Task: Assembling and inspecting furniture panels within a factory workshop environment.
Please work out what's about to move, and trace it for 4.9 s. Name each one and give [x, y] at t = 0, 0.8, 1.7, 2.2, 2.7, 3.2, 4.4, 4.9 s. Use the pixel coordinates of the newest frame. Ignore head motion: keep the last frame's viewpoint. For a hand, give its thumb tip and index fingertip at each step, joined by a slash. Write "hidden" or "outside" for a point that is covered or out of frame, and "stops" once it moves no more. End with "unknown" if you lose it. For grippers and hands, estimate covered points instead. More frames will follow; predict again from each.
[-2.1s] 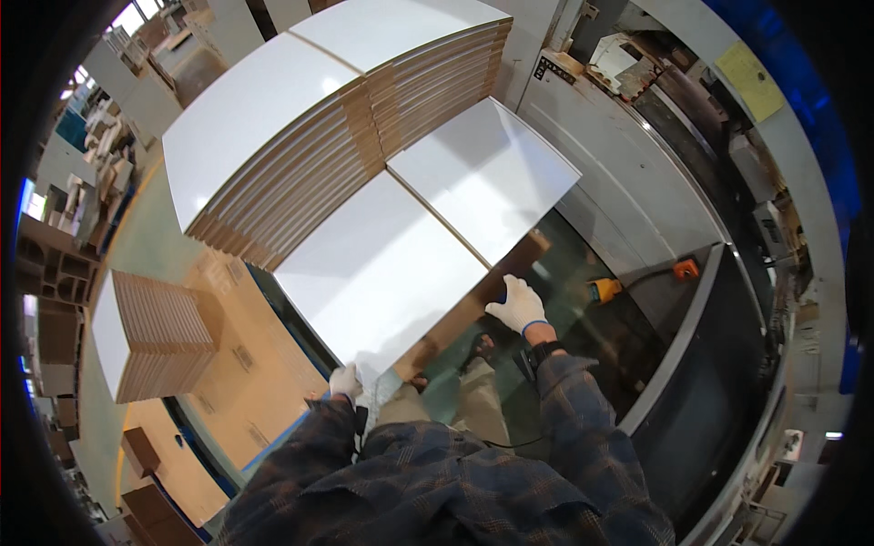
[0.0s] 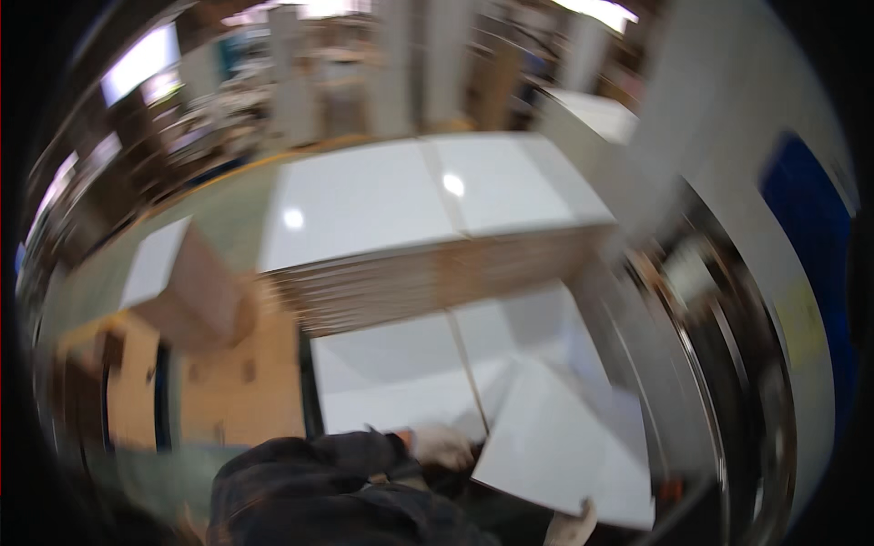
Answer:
white grooved panel: [567, 448] outside outside [720, 536] [724, 537] [723, 535] [718, 536] [725, 541]
left hand: [460, 457]/[468, 457] [604, 478]/[609, 475] [650, 519]/[670, 508] [676, 518]/[695, 518] [683, 526]/[699, 523] [686, 526]/[708, 513] stops
right hand: [591, 500]/[585, 486] outside outside outside outside outside outside outside

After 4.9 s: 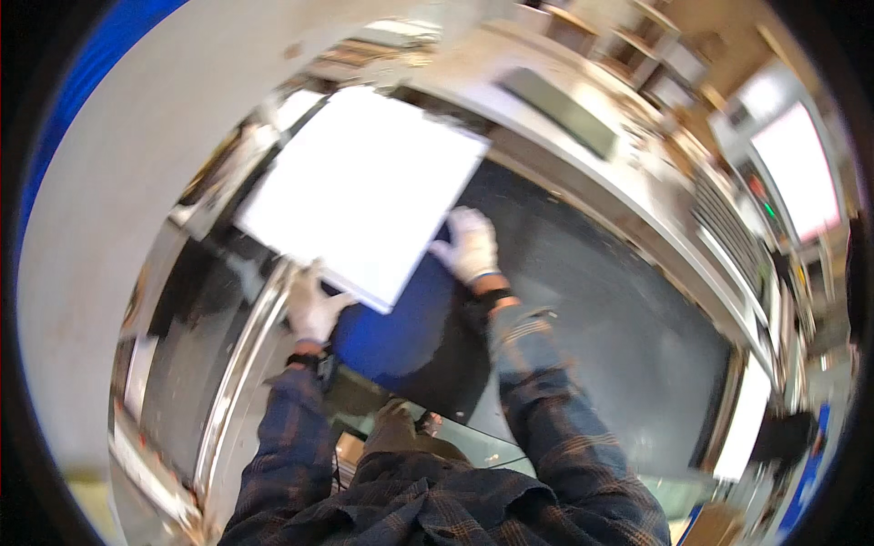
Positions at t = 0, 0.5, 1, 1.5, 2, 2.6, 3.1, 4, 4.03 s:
white grooved panel: [362, 191] [411, 194] stops
small stack of white drilled panels: hidden [737, 423] [737, 423] [737, 423] [740, 433] [746, 441] [753, 434] stops
blue air blow gun: hidden hidden [717, 487] [717, 487] [714, 487] [752, 478] [753, 447] [770, 464] [765, 472]
left hand: [353, 299]/[320, 262] [496, 351]/[505, 325] [650, 491]/[658, 475] [704, 442]/[697, 442] [706, 443]/[700, 441] [701, 455]/[695, 451] [703, 423]/[695, 419] [716, 409]/[708, 407] [716, 409]/[709, 407]
right hand: [430, 248]/[447, 224] [539, 448]/[554, 427] [596, 528]/[600, 519] [666, 514]/[669, 510] [704, 486]/[707, 482] [748, 479]/[745, 472] [753, 446]/[754, 443] [765, 468]/[765, 461] [759, 480]/[758, 473]

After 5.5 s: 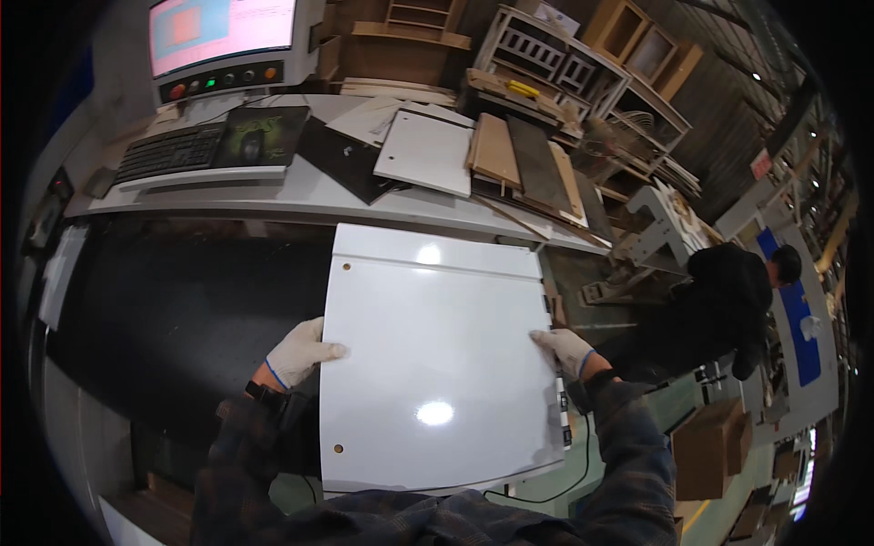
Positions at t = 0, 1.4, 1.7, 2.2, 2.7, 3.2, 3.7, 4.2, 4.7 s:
small stack of white drilled panels: [440, 358] [447, 351] [448, 352] [436, 353] [436, 355] [438, 358] [442, 354] [414, 347] [442, 349]
left hand: [349, 349]/[352, 330] [356, 334]/[350, 322] [334, 356]/[335, 331] [362, 475]/[334, 416] [365, 465]/[336, 417] [360, 460]/[334, 444] [362, 461]/[334, 441] [350, 357]/[345, 356] [375, 330]/[363, 334]
right hand: [533, 332]/[533, 347] [557, 343]/[551, 327] [561, 346]/[558, 328] [554, 365]/[549, 359] [553, 372]/[551, 358] [551, 438]/[566, 421] [553, 437]/[564, 422] [429, 453]/[450, 389] [563, 313]/[558, 320]

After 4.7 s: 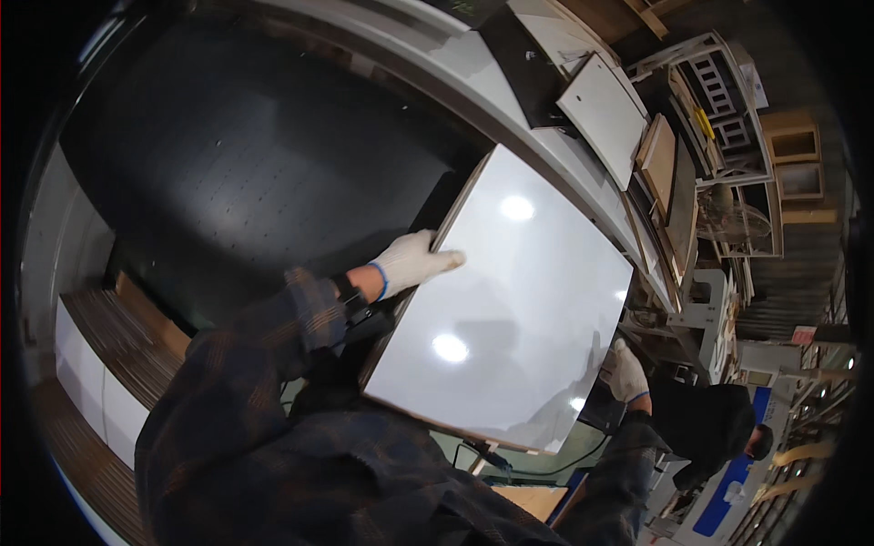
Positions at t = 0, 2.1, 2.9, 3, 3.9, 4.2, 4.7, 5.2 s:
small stack of white drilled panels: [503, 307] [352, 341] [363, 343] [364, 347] [340, 419] [336, 496] outside outside
left hand: [459, 258]/[436, 246] [376, 197]/[365, 206] [385, 186]/[378, 187] [390, 192]/[382, 193] [417, 264]/[410, 271] [440, 429]/[430, 419] [455, 534]/[443, 522] outside
right hand: [615, 342]/[604, 343] [364, 436]/[366, 420] [352, 439]/[371, 417] [352, 438]/[373, 419] [303, 487]/[330, 477] [282, 535]/[306, 527] outside outside

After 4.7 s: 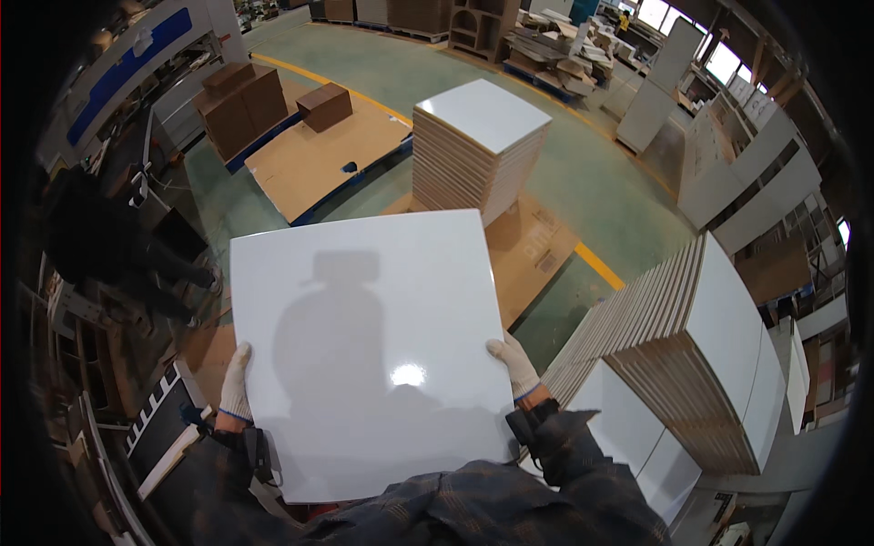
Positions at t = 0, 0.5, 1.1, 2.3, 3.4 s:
small stack of white drilled panels: [369, 352] [430, 261] [476, 175] [461, 129] [491, 131]
left hand: [244, 344]/[264, 343] [323, 222]/[334, 232] [410, 128]/[414, 146] [441, 82]/[441, 97] [465, 81]/[462, 95]
right hand: [489, 342]/[477, 322] [534, 299]/[526, 293] [579, 224]/[567, 233] [524, 185]/[515, 195] [571, 165]/[568, 176]

